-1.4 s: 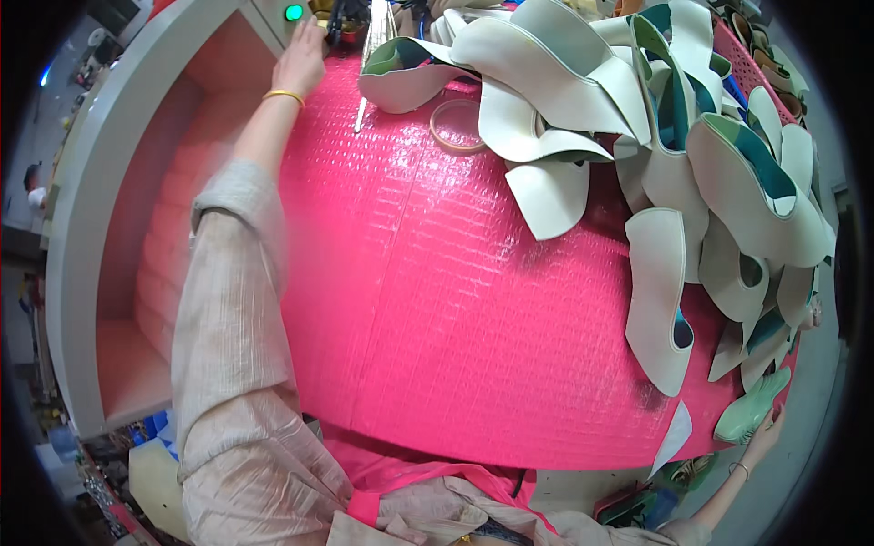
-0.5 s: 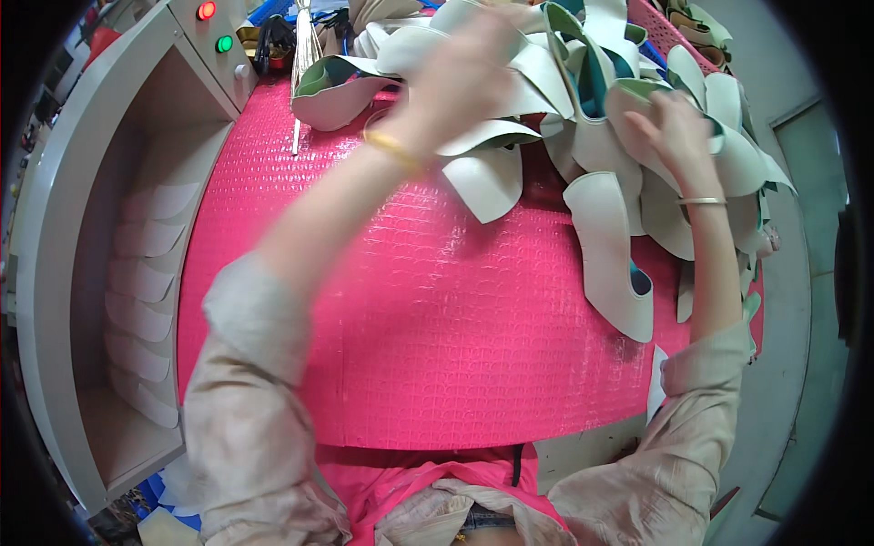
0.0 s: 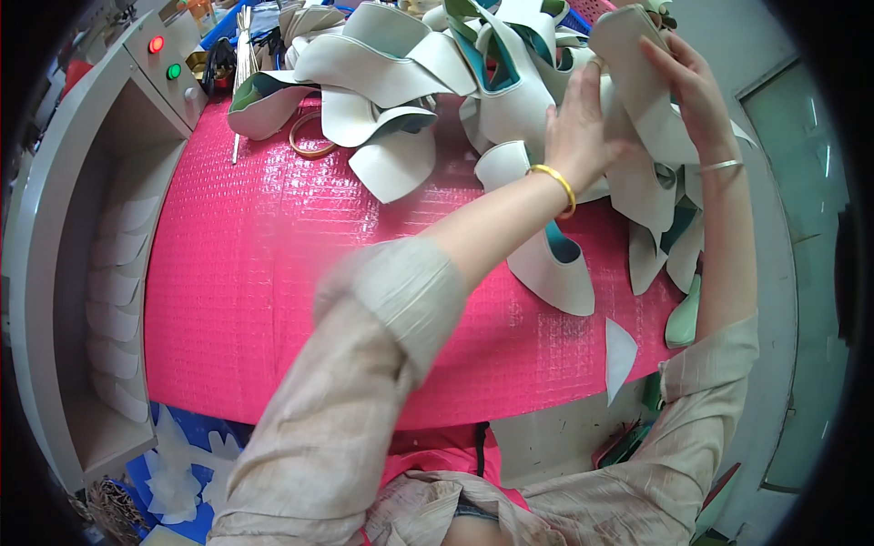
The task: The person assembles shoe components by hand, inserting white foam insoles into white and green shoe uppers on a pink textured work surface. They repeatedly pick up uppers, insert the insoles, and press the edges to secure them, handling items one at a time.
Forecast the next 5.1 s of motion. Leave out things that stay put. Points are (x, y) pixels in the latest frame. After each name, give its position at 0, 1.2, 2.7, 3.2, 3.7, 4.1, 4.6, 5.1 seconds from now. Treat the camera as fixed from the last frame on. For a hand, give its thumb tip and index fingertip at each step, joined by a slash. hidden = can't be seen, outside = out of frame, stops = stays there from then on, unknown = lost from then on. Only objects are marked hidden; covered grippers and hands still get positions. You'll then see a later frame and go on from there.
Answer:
white shoe upper with green and teal sides: (639, 82) (709, 82) hidden (460, 394) (402, 353) stops
white triangular toe reinforcement piece: (619, 355) (619, 355) (619, 355) (619, 355) (615, 352) (617, 382) (545, 394) (540, 428)
left hand: (620, 133)/(600, 73) (652, 110)/(645, 61) (687, 136)/(684, 156) (439, 401)/(461, 346) (356, 288)/(361, 248) (579, 425)/(570, 414) (567, 425)/(563, 422) (501, 433)/(496, 439)
right hand: (648, 48)/(633, 37) (741, 7)/outside unknown

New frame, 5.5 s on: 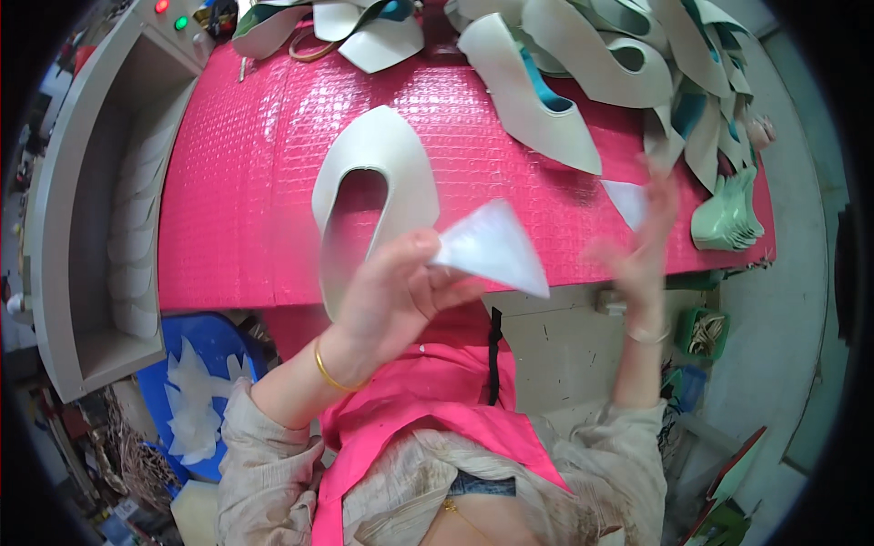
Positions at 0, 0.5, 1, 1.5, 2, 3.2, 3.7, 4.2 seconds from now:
white shoe upper with green and teal sides: (382, 198) (374, 216) (376, 290) (375, 277) (385, 278) (323, 180) stops
white triangular toe reinforcement piece: (494, 248) (409, 163) (345, 240) (345, 225) (356, 222) (299, 141) (299, 141) hidden
left hand: (426, 239)/(441, 248) (349, 172)/(342, 168) (321, 247)/(328, 245) (319, 233)/(318, 247) (306, 265)/(307, 237) (168, 140)/(171, 117) (152, 90)/(149, 82) (175, 71)/(174, 63)
right hand: (606, 216)/(655, 168) (424, 159)/(402, 168) (358, 212)/(352, 195) (363, 207)/(368, 194) (372, 207)/(383, 186) (339, 163)/(330, 149) (297, 142)/(285, 122) (277, 97)/(277, 81)

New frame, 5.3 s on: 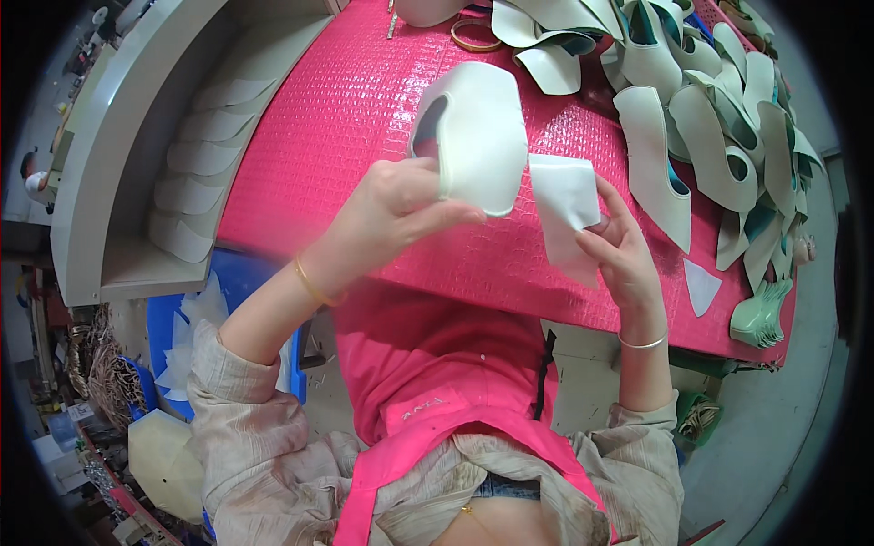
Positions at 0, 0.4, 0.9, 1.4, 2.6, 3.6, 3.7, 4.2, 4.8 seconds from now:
white shoe upper with green and teal sides: (478, 136) (462, 108) (449, 83) (447, 95) (458, 138) (518, 133) (519, 134) (530, 139) (531, 149)
white curved heel stiffener sheet: (567, 212) (578, 179) (504, 95) (494, 98) (493, 77) (544, 227) (545, 232) (559, 232) (553, 193)
left hand: (468, 222)/(466, 204) (445, 134)/(474, 143) (421, 96)/(493, 113) (380, 88)/(470, 85) outside/(494, 7) (496, 230)/(519, 220) (494, 231)/(517, 220) (502, 228)/(519, 211) (497, 247)/(512, 227)
right hand: (579, 232)/(579, 179) (591, 181)/(602, 120) (526, 97)/(598, 21) (522, 84)/(572, 14) (479, 129)/(546, 68) (573, 218)/(558, 214) (571, 223)/(560, 218) (599, 270)/(609, 231) (602, 140)/(607, 131)

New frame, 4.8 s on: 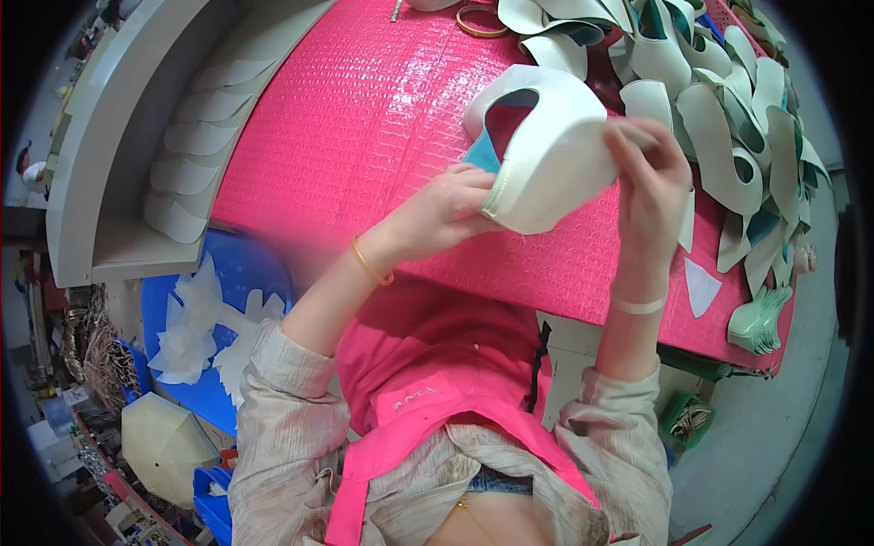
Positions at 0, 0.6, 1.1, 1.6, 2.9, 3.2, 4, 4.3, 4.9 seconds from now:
white shoe upper with green and teal sides: (535, 136) (509, 153) (523, 155) (494, 121) (462, 119) (470, 134) (478, 109) (485, 109) (462, 122)
white curved heel stiffener sheet: (557, 180) (524, 203) (513, 201) (482, 143) (469, 149) (481, 168) (484, 145) (494, 140) (459, 151)
left hand: (497, 234)/(513, 214) (500, 228)/(507, 212) (498, 240)/(501, 211) (446, 123)/(469, 129) (454, 181)/(462, 165) (483, 216)/(489, 201) (469, 193)/(474, 154) (383, 154)/(398, 120) (434, 200)/(447, 181)
right hand: (610, 129)/(616, 120) (540, 152)/(543, 145) (530, 155)/(532, 142) (559, 75)/(530, 96) (507, 149)/(489, 163) (523, 148)/(503, 171) (488, 174)/(476, 145) (504, 169)/(494, 127) (468, 199)/(455, 160)

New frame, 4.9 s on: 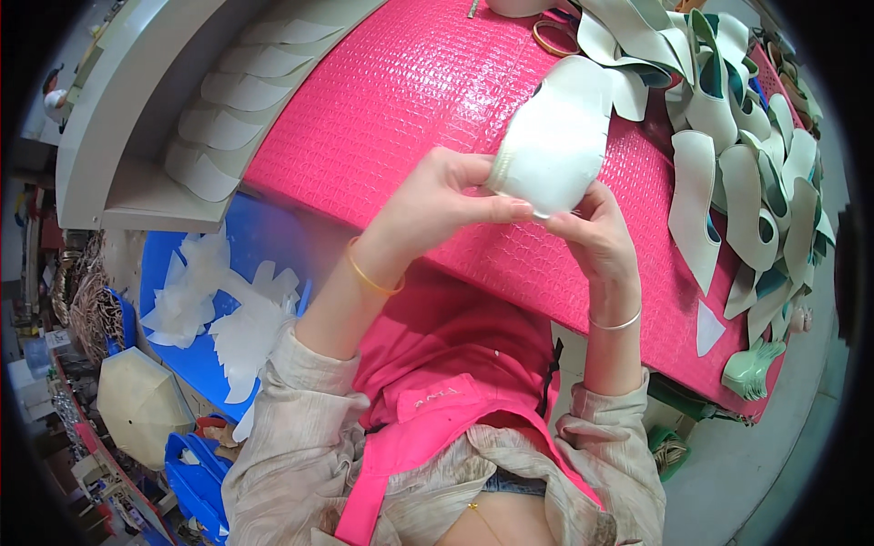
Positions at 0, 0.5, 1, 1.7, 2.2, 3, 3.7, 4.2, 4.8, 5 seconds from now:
white shoe upper with green and teal sides: (557, 139) (507, 109) (541, 149) (447, 79) (587, 91) (540, 146) (538, 186) (542, 142) (509, 168) (509, 170)
white curved heel stiffener sheet: (549, 167) (470, 102) hidden hidden hidden hidden hidden hidden hidden hidden
left hand: (521, 208)/(533, 192) (499, 130)/(440, 100) (483, 86)/(538, 107) (364, 11)/outside outside (515, 176)/(547, 164) (535, 229)/(551, 209) (553, 195)/(548, 186) (532, 218)/(524, 210) (533, 206)/(516, 203)
right hand: (548, 214)/(537, 173) (465, 175)/(461, 139) (579, 93)/(561, 118) (767, 146)/(761, 136) (640, 94)/(612, 80) (593, 104)/(601, 121) (550, 195)/(532, 148) (609, 201)/(604, 194) (565, 212)/(562, 204) (561, 207)/(566, 192)

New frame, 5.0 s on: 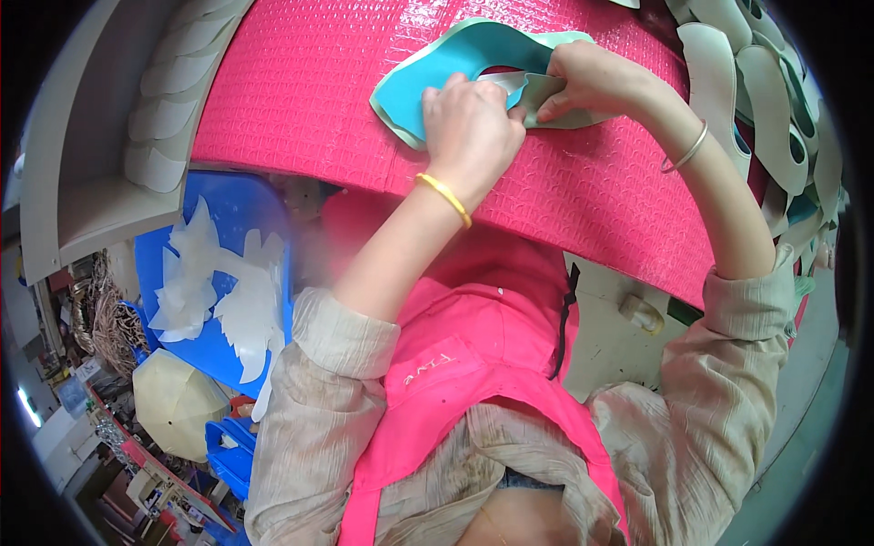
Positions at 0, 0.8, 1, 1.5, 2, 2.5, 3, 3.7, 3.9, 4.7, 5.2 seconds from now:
white shoe upper with green and teal sides: (478, 75) (472, 83) (476, 81) (484, 73) (634, 65) (638, 84) (637, 71) (679, 79) (600, 80) (557, 77) (559, 78)
left hand: (516, 114)/(495, 112) (532, 163)/(536, 125) (548, 165)/(549, 128) (584, 152)/(590, 122) (595, 143)/(588, 143) (600, 148)/(605, 121) (616, 149)/(622, 124) (590, 140)/(581, 137) (521, 168)/(516, 163) (529, 178)/(540, 146) (551, 179)/(559, 146)
right hand: (551, 111)/(556, 94) (544, 104)/(553, 96) (574, 103)/(569, 87) (590, 100)/(581, 85) (659, 115)/(634, 87) (642, 106)/(627, 79) (645, 104)/(635, 79) (668, 125)/(657, 114) (603, 136)/(585, 108) (547, 106)/(541, 98) (582, 127)/(551, 105)

